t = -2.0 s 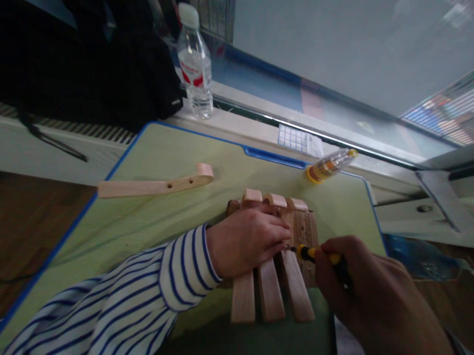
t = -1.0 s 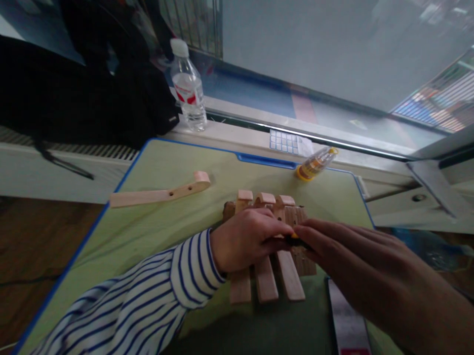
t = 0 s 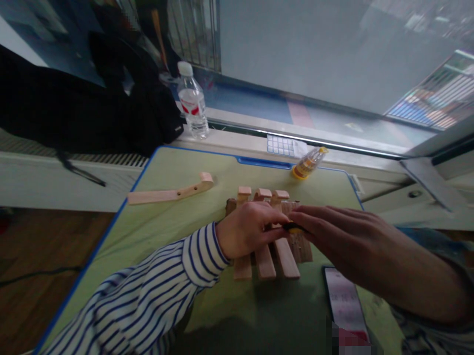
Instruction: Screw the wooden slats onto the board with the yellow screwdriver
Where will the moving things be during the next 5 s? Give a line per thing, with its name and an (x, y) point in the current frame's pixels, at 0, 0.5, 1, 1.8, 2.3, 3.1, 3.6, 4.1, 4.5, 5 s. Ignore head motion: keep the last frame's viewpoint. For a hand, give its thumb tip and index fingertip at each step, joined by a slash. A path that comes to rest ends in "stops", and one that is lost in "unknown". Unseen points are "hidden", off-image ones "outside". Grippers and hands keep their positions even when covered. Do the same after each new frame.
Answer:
left hand: (289, 234)/(293, 229) (287, 231)/(297, 231) (291, 237)/(292, 231) (287, 235)/(296, 233) (272, 228)/(287, 230) (290, 239)/(291, 224) (294, 236)/(293, 228) (292, 232)/(299, 233) (289, 233)/(297, 230) (301, 238)/(294, 232)
right hand: (327, 238)/(291, 222) (303, 237)/(292, 216) (305, 237)/(293, 215) (305, 238)/(293, 218) (297, 239)/(288, 235) (290, 227)/(298, 224) (312, 236)/(294, 229) (296, 230)/(293, 222) (293, 227)/(299, 225) (301, 242)/(289, 209)

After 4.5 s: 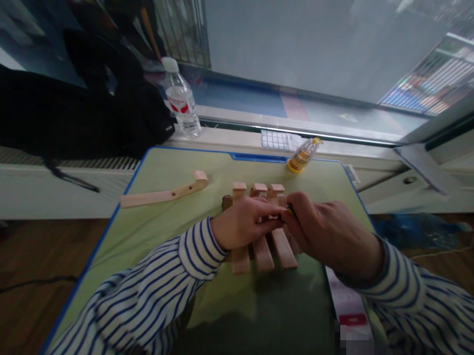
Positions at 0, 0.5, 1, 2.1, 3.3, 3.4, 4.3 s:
left hand: (283, 225)/(291, 221) (294, 228)/(288, 223) (291, 227)/(293, 222) (288, 227)/(292, 228) (294, 227)/(290, 221) stops
right hand: (286, 218)/(292, 215) (293, 232)/(280, 200) (301, 218)/(292, 215) (289, 221)/(291, 217) (306, 224)/(288, 212) (305, 225)/(289, 213) (297, 226)/(285, 212)

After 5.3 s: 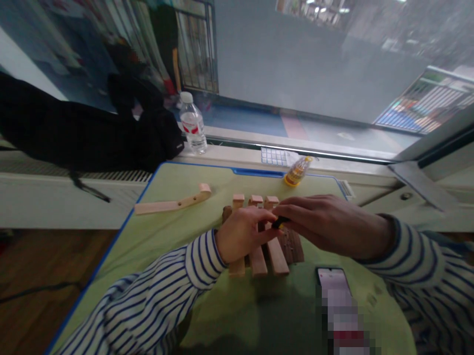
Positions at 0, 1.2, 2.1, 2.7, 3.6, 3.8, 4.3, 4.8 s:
left hand: (281, 233)/(277, 223) (280, 231)/(277, 236) (281, 234)/(281, 229) (283, 233)/(277, 232) (283, 231)/(284, 233) (281, 232)/(286, 233) (283, 233)/(283, 228) (281, 233)/(280, 230)

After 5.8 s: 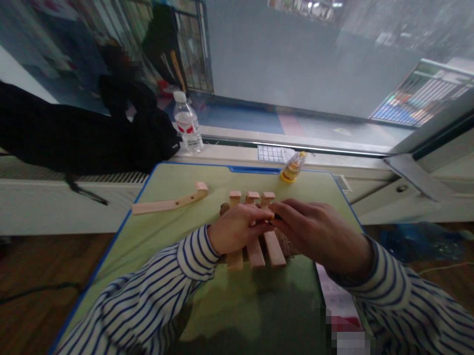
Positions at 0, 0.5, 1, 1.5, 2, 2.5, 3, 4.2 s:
right hand: (276, 225)/(269, 212) (279, 225)/(263, 202) (285, 222)/(269, 213) (284, 223)/(269, 210) (280, 221)/(271, 209) (281, 223)/(266, 197) (280, 222)/(271, 211) (282, 232)/(263, 207)

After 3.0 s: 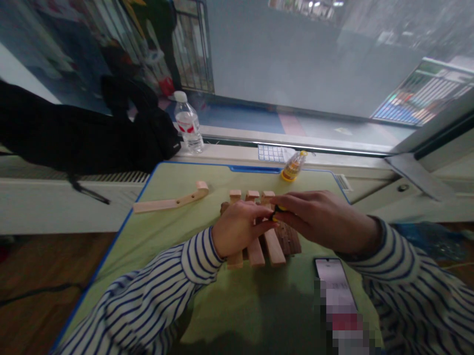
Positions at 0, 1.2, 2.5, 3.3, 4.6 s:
right hand: (280, 219)/(271, 209) (282, 230)/(263, 205) (279, 219)/(273, 208) (283, 221)/(274, 220) (283, 222)/(280, 217)

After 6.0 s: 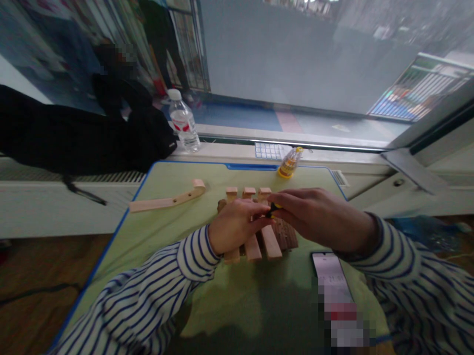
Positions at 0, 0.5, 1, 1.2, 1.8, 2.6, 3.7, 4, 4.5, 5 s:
yellow and black screwdriver: (273, 208) (275, 206) (273, 206) (272, 211) (273, 210) (277, 208) (307, 209) (327, 212) (315, 224) (312, 222)
left hand: (272, 219)/(274, 221) (274, 219)/(276, 220) (273, 219)/(273, 219) (275, 221)/(272, 222) (275, 219)/(275, 220) (275, 218)/(278, 220) (274, 218)/(280, 207) (256, 214)/(259, 200) (225, 271)/(224, 233) (229, 268)/(228, 236)
right hand: (280, 216)/(274, 215) (279, 216)/(277, 212) (275, 217)/(264, 200) (279, 218)/(268, 216) (278, 217)/(274, 216) (278, 217)/(272, 210) (317, 215)/(310, 202) (340, 225)/(337, 214) (324, 235)/(321, 228) (312, 245)/(306, 230)

